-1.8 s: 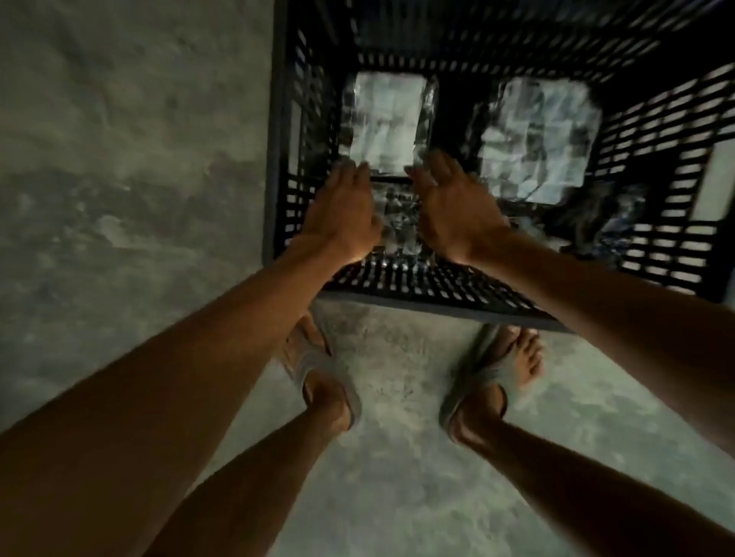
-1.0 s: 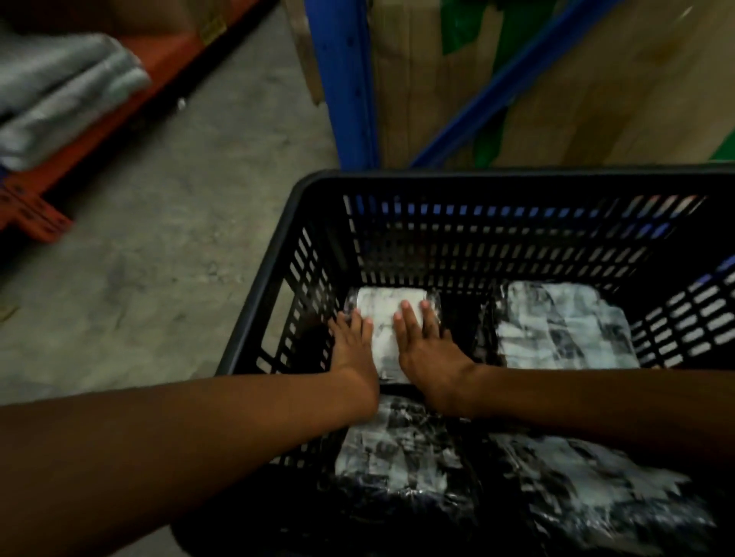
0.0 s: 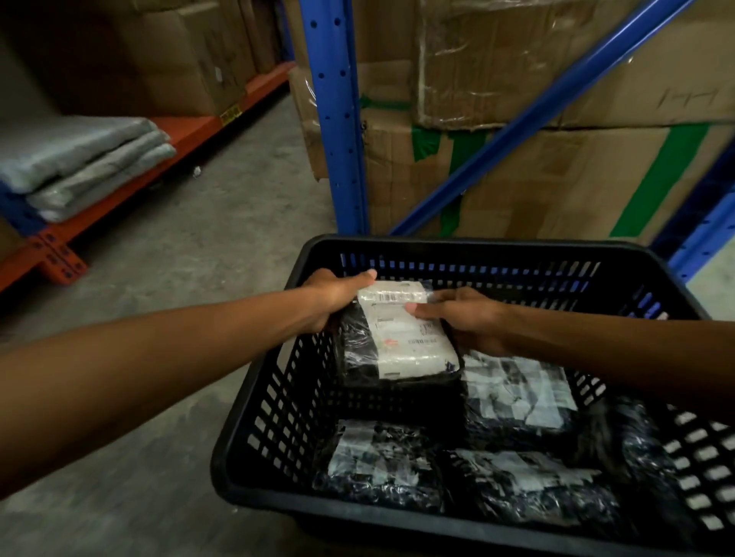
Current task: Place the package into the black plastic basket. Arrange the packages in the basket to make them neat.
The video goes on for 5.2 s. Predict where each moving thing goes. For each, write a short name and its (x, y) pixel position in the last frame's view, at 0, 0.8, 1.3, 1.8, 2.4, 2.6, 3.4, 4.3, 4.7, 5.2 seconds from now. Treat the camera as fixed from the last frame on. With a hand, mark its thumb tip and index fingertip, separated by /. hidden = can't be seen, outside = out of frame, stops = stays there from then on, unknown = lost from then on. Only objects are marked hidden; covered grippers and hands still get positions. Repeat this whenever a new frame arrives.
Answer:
small black parcel with barcode label: (396, 333) (376, 369) (372, 396) (372, 396) (372, 396) (372, 396) (372, 396) (372, 396) hidden hidden
black parcel with barcode and QR label: (381, 465) (381, 465) (377, 459) (399, 435) (390, 342) (375, 352) (380, 352) (380, 352) hidden hidden
large black parcel with wide white label: (519, 388) (519, 388) (519, 388) (519, 388) (519, 388) (519, 388) (512, 375) (466, 306) (375, 336) (376, 345)
left hand: (377, 274)/(348, 292) (366, 366)/(355, 343) (319, 490)/(334, 450) (348, 436)/(353, 437) (373, 320)/(373, 315) (364, 331)/(350, 315) (488, 433)/(496, 348) (426, 222)/(422, 262) (362, 299)/(346, 298) (370, 320)/(358, 265)
right hand: (403, 307)/(412, 314) (406, 373)/(425, 356) (418, 501)/(423, 475) (434, 403)/(429, 413) (407, 334)/(413, 323) (390, 342)/(401, 330) (566, 448)/(529, 370) (511, 226)/(483, 254) (392, 306)/(400, 302) (429, 327)/(437, 305)

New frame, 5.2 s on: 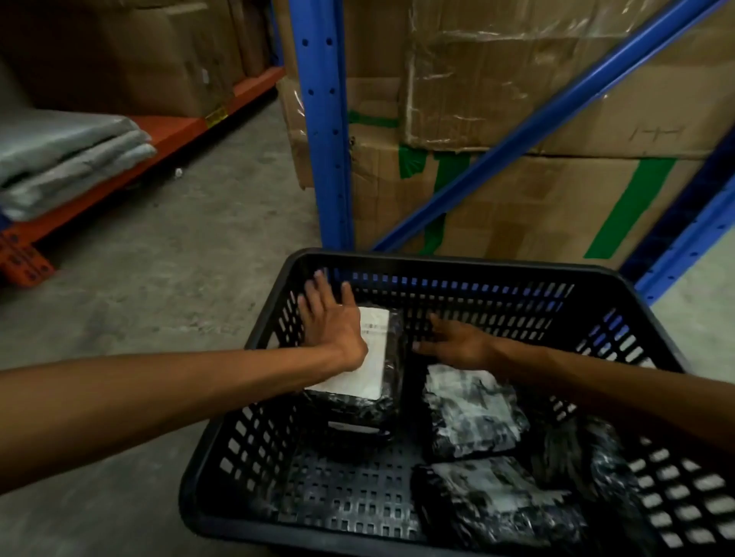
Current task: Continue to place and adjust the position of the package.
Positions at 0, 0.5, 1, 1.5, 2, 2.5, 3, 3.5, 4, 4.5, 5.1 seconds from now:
rounded black parcel with shipping label: (473, 410) (475, 395) (481, 392) (564, 374) (505, 394) (538, 436) stops
black parcel with overlapping white labels: (500, 501) (500, 501) (500, 501) (500, 501) (500, 501) (500, 501) (508, 507) (512, 398) (485, 384) (518, 413) (518, 413)
flat black parcel with scribbled label: (591, 469) (591, 469) (591, 469) (591, 469) (591, 469) (591, 469) (591, 469) (591, 469) (591, 469) (591, 469) (613, 510)
left hand: (351, 336)/(340, 280) (435, 444)/(454, 382) (421, 421)/(458, 383) (466, 306)/(475, 330) (455, 371)/(433, 370) (480, 437)/(475, 379) (461, 524)/(470, 495) (478, 363)/(460, 366) (449, 369)/(436, 351) (558, 525)/(542, 481) (551, 552)/(563, 524)
right hand: (410, 344)/(418, 321) (514, 440)/(490, 383) (498, 423)/(493, 390) (554, 311)/(533, 323) (485, 385)/(495, 366) (522, 427)/(499, 392) (555, 528)/(527, 496) (524, 358)/(511, 365) (480, 383)/(484, 359) (600, 437)/(542, 399) (607, 480)/(562, 469)

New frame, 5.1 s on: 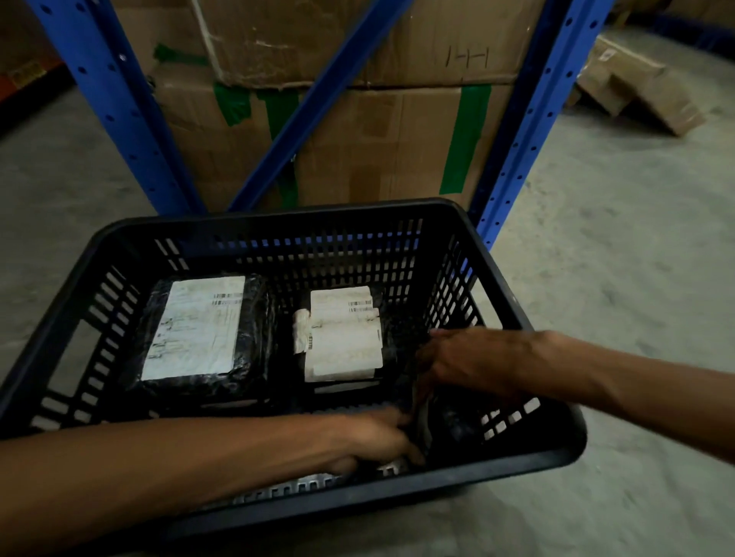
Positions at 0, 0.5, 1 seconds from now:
flat black parcel with scribbled label: (448, 416) (337, 289) (330, 298)
left hand: (411, 466)/(427, 438) (292, 284)/(296, 279) (319, 318)/(302, 284)
right hand: (449, 391)/(417, 392) (396, 257)/(380, 258) (379, 275)/(371, 298)

